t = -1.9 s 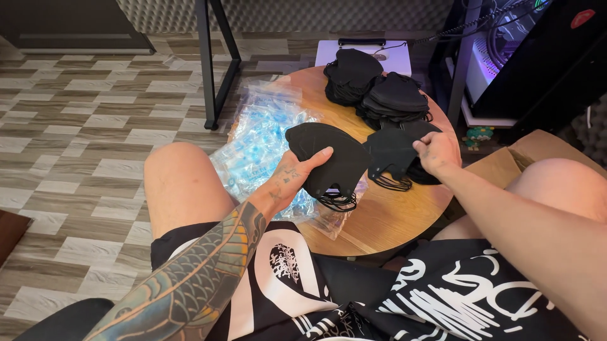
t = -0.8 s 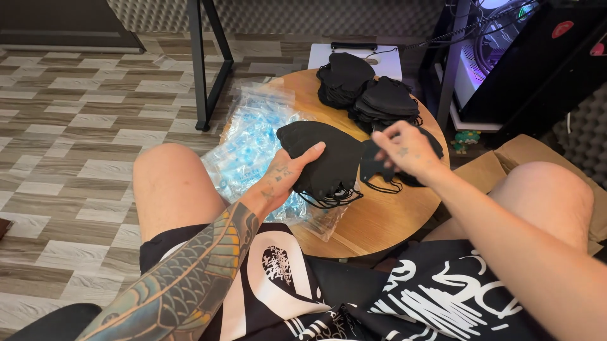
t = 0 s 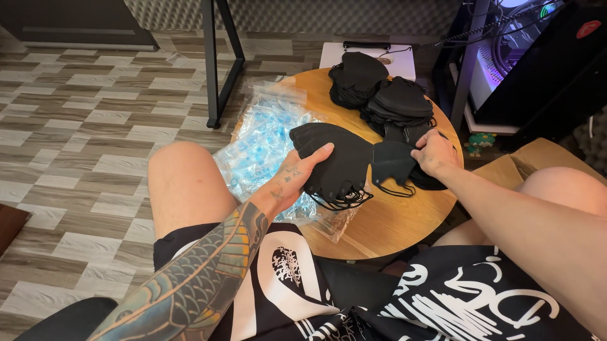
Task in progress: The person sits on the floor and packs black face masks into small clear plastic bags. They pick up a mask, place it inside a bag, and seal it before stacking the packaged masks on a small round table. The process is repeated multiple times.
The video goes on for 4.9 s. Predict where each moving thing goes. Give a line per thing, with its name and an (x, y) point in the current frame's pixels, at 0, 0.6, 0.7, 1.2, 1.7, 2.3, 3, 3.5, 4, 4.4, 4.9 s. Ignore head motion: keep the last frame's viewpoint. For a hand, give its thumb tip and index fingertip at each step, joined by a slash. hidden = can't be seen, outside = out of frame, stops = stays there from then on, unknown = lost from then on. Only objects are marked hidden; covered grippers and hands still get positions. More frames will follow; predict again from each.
stack of black face masks: (335, 161) (336, 158) (335, 158) (339, 153) (361, 149) (359, 149) (353, 140) (361, 136) (366, 135) (387, 125) (371, 136)
black face mask: (394, 162) (417, 111) (393, 110) hidden hidden hidden hidden hidden hidden hidden hidden
left hand: (335, 144)/(316, 145) (337, 140)/(336, 143) (336, 140)/(341, 146) (358, 136)/(329, 126) (347, 113)/(323, 91) (342, 97)/(344, 99) (327, 87)/(348, 96) (357, 101)/(355, 86) (348, 90)/(357, 87) (358, 88)/(361, 54) (360, 94)/(367, 71)
right hand: (414, 153)/(418, 148) (445, 105)/(446, 100) (429, 104)/(429, 99) (369, 126)/(378, 132) (368, 130)/(381, 139) (364, 125)/(359, 141) (380, 123)/(360, 132) (355, 123)/(360, 133) (376, 124)/(371, 129) (397, 108)/(390, 108) (382, 119)/(374, 125)

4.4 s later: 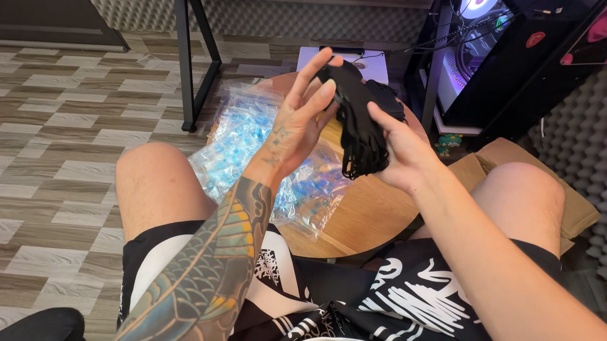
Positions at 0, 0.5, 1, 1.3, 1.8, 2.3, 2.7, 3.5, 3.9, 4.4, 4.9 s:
stack of black face masks: (358, 121) (345, 133) (343, 125) (337, 120) (351, 113) (363, 128) (378, 147) (328, 186) (340, 167) (361, 142) (370, 135)
clear plastic bag: hidden hidden hidden hidden hidden hidden hidden hidden (268, 158) (292, 144) (326, 127)
left hand: (329, 85)/(332, 53) (332, 91)/(339, 70) (333, 91)/(332, 77) (325, 86)/(325, 77) (329, 75)/(331, 71) (349, 95)/(351, 82) (302, 128)/(296, 127) (250, 166)/(249, 160) (259, 137)/(259, 138) (284, 112)/(282, 105) (282, 87)/(261, 82)
right hand: (368, 106)/(362, 107) (354, 116)/(347, 123) (367, 97)/(377, 93) (367, 105)/(361, 80) (378, 79)/(372, 72) (356, 115)/(355, 120) (379, 134)/(384, 140) (325, 177)/(332, 177) (335, 153)/(342, 154) (361, 126)/(362, 123) (371, 123)/(362, 126)

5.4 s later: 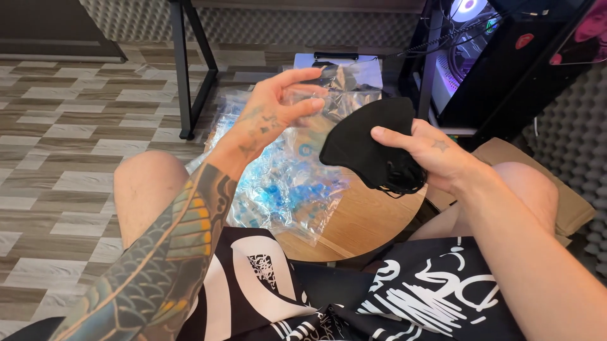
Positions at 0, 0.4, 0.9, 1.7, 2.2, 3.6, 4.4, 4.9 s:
stack of black face masks: (372, 142) (404, 68) (383, 62) (378, 51) (374, 90) (349, 144) (341, 136) (343, 136)
clear plastic bag: (332, 116) (337, 131) (344, 138) (348, 138) (334, 130) (349, 139) (342, 128) (343, 126)
left hand: (323, 102)/(322, 73) (332, 117)/(334, 65) (339, 129)/(351, 74) (344, 133)/(353, 65) (350, 127)/(355, 61) (364, 140)/(370, 67) (344, 129)/(341, 52) (351, 120)/(341, 48)
right hand: (374, 133)/(363, 135) (411, 62)/(398, 57) (379, 54)/(393, 65) (379, 39)/(376, 30) (362, 92)/(373, 98) (344, 117)/(372, 139) (347, 92)/(335, 103) (326, 105)/(353, 120)

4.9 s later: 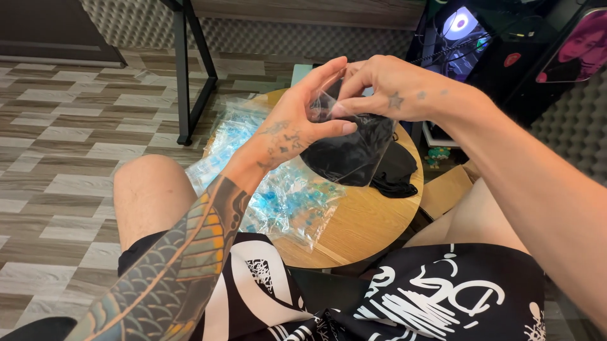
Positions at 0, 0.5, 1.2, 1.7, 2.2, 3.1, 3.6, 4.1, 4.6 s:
stack of black face masks: (348, 142) (345, 116) (348, 113) (353, 104) (370, 100) (372, 108) (382, 118) (385, 107) (384, 108)
clear plastic bag: (348, 133) (347, 102) (350, 91) (355, 85) (373, 81) (372, 102) (383, 108) (388, 92) (385, 94)
left hand: (357, 127)/(348, 59) (350, 96)/(335, 32) (336, 75)/(324, 18) (349, 68)/(342, 6) (353, 54)/(331, 33) (332, 38)/(352, 36) (331, 53)/(336, 71) (336, 37)/(327, 59) (315, 38)/(320, 50)
right hand: (332, 112)/(358, 127) (359, 105)/(352, 64) (401, 51)/(418, 31) (387, 49)/(384, 55) (399, 40)/(404, 48) (434, 49)/(421, 34) (450, 58)/(432, 53) (503, 9)/(443, 50) (441, 46)/(437, 16)

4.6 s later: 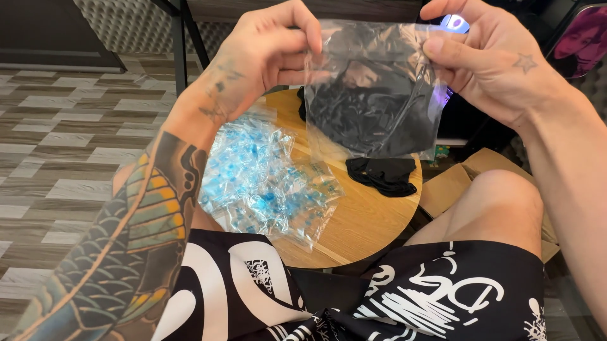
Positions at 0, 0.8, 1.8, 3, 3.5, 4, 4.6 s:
stack of black face masks: (374, 106) (366, 102) (341, 136) (544, 191) hidden hidden hidden
clear plastic bag: (375, 92) (367, 91) (342, 132) (544, 189) hidden hidden hidden
left hand: (303, 39)/(308, 50) (369, 56)/(349, 44) (308, 95)/(315, 99) (269, 145)/(268, 142) (270, 153)/(263, 155) (278, 197)/(276, 184) (292, 208)/(293, 194)
right hand: (429, 44)/(425, 15) (382, 62)/(386, 55) (374, 102)/(364, 105) (554, 188)/(555, 185) (540, 195)/(542, 200) (416, 136)/(410, 126) (389, 166)/(392, 161)

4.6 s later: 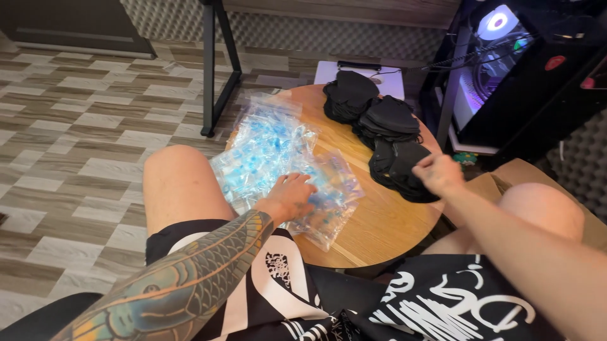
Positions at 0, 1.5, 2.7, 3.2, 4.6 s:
black face mask: (408, 164) (411, 161) (330, 174) (331, 175) (333, 170)
black face mask: hidden hidden (409, 165) (409, 164) (332, 166)
left hand: (312, 206)/(314, 191) (313, 191)/(314, 185) (324, 164)/(325, 171) (321, 165)/(322, 174) (337, 168)/(336, 167)
right hand: (414, 170)/(418, 166) (426, 166)/(435, 158) (425, 168)/(436, 166) (423, 170)/(432, 166) (404, 159)/(410, 162)

